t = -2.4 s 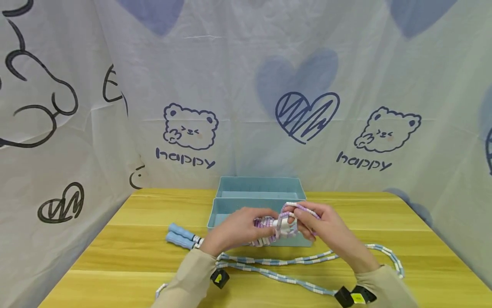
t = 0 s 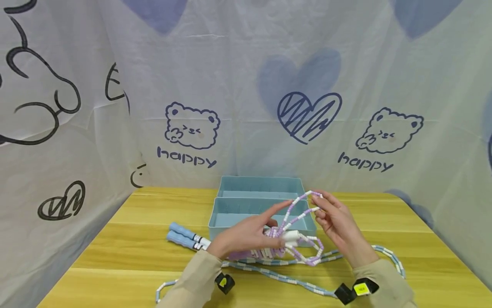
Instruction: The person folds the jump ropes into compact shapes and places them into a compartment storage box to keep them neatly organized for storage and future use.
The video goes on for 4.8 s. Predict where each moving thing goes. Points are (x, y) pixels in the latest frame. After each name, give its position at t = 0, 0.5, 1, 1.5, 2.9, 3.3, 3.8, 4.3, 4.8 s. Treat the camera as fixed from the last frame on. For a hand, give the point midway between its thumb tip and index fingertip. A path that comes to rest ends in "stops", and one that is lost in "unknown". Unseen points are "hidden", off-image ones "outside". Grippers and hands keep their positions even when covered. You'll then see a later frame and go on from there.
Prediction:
purple and white beaded jump rope: (273, 243) (272, 240) (263, 229) (261, 232) (257, 221) (255, 214) (253, 211) (257, 210) (260, 203)
left hand: (284, 217) (284, 219) (271, 211) (271, 213) (261, 198) (257, 192) (252, 194) (255, 191) (250, 180)
right hand: (309, 192) (297, 205) (293, 211) (290, 210) (296, 205) (266, 229) (259, 231) (256, 233) (261, 225)

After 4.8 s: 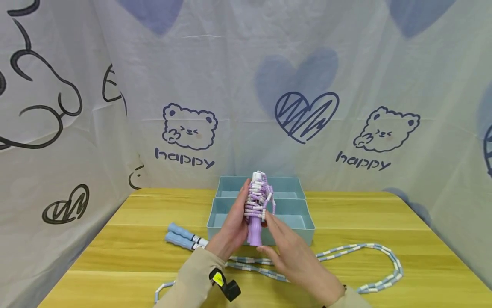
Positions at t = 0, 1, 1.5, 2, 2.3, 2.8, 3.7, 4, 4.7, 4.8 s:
purple and white beaded jump rope: (258, 204) (263, 196) (261, 196) (258, 202) (257, 204) (257, 205) (263, 196) (263, 185) (270, 181) (271, 187)
left hand: (248, 180) (264, 194) (267, 200) (265, 206) (261, 206) (259, 207) (259, 192) (258, 184) (261, 180) (264, 183)
right hand: (259, 225) (261, 222) (260, 225) (271, 214) (284, 196) stops

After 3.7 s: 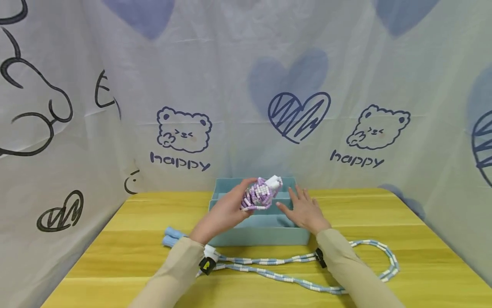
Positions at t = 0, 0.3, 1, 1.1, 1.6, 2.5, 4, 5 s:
purple and white beaded jump rope: (258, 196) (258, 186) (266, 182) (267, 187) (261, 192) (264, 192) (255, 192) (255, 192)
left hand: (254, 193) (253, 184) (257, 180) (260, 184) (257, 191) (261, 191) (259, 178) (233, 192)

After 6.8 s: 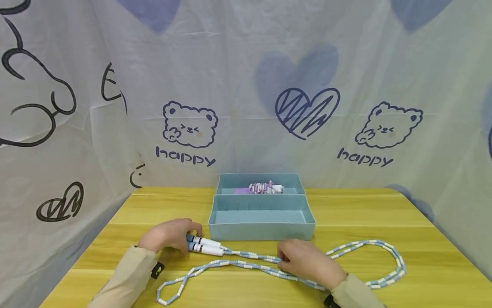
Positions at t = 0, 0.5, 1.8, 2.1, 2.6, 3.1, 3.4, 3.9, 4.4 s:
blue and white beaded jump rope: (258, 258) (256, 246) (250, 172) (251, 174) (273, 185) (275, 197) (269, 197) (267, 210) (266, 211)
left hand: (192, 241) (190, 237) (240, 177) (251, 171) (278, 199) (277, 202) (263, 201) (250, 220) (250, 220)
right hand: (276, 258) (274, 246) (300, 184) (286, 193) (275, 195) (277, 196) (286, 187) (295, 196) (284, 224)

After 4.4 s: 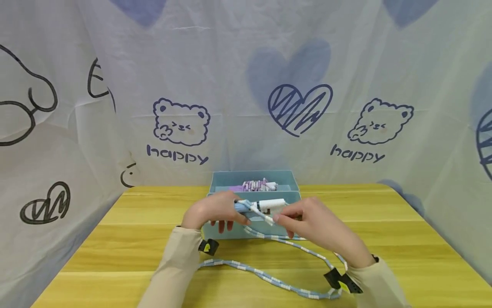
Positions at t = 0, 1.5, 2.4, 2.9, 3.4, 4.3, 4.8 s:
blue and white beaded jump rope: (259, 210) (257, 202) (251, 200) (252, 202) (255, 201) (250, 200) (256, 210)
left hand: (244, 219) (244, 214) (245, 200) (245, 201) (249, 204) (240, 202) (248, 212)
right hand: (277, 222) (273, 204) (263, 225) (270, 220) (251, 219) (260, 242) (252, 233)

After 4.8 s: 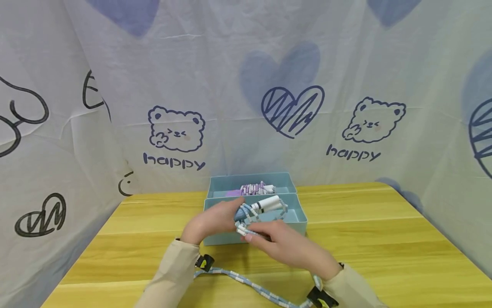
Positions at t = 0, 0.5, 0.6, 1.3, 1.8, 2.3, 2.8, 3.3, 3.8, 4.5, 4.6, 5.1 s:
blue and white beaded jump rope: (253, 212) (255, 211) (257, 210) (255, 208) (259, 213) (259, 215) (260, 225) (259, 222) (258, 225) (259, 226) stops
left hand: (246, 215) (259, 210) (259, 211) (260, 210) (246, 217) (248, 212) (254, 218) (253, 215) (254, 216) (255, 223) stops
right hand: (248, 236) (260, 206) (264, 202) (260, 204) (269, 201) (286, 193) (293, 188) (298, 184) (306, 180) (311, 175) (312, 175) (313, 180)

